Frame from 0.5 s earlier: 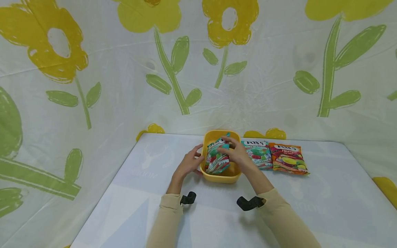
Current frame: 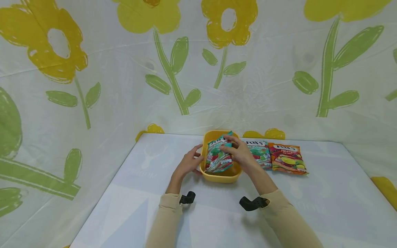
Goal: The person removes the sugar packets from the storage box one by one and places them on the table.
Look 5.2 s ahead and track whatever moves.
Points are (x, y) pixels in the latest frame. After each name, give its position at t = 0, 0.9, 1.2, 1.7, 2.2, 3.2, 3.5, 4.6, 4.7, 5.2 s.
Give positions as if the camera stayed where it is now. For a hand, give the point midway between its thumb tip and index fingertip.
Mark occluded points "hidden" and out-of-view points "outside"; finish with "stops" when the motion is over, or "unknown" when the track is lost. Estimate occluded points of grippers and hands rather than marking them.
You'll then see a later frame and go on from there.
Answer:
teal Fox's mint candy packet: (219, 154) (225, 153) (229, 152) (235, 153) (243, 155) (258, 159) (261, 161) (262, 175) (263, 177) (261, 180)
right hand: (221, 141) (229, 141) (232, 140) (240, 141) (248, 143) (264, 148) (266, 149) (267, 163) (267, 164) (265, 169)

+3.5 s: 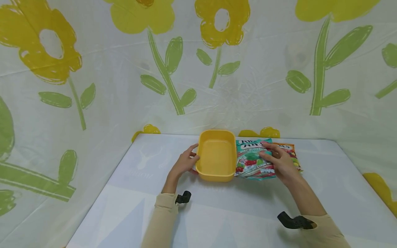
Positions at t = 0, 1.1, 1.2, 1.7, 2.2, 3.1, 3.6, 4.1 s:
teal Fox's mint candy packet: (256, 159) (257, 173) (258, 175) (256, 178) (256, 180) stops
right hand: (261, 148) (262, 161) (261, 162) (260, 167) (259, 171) (261, 177) stops

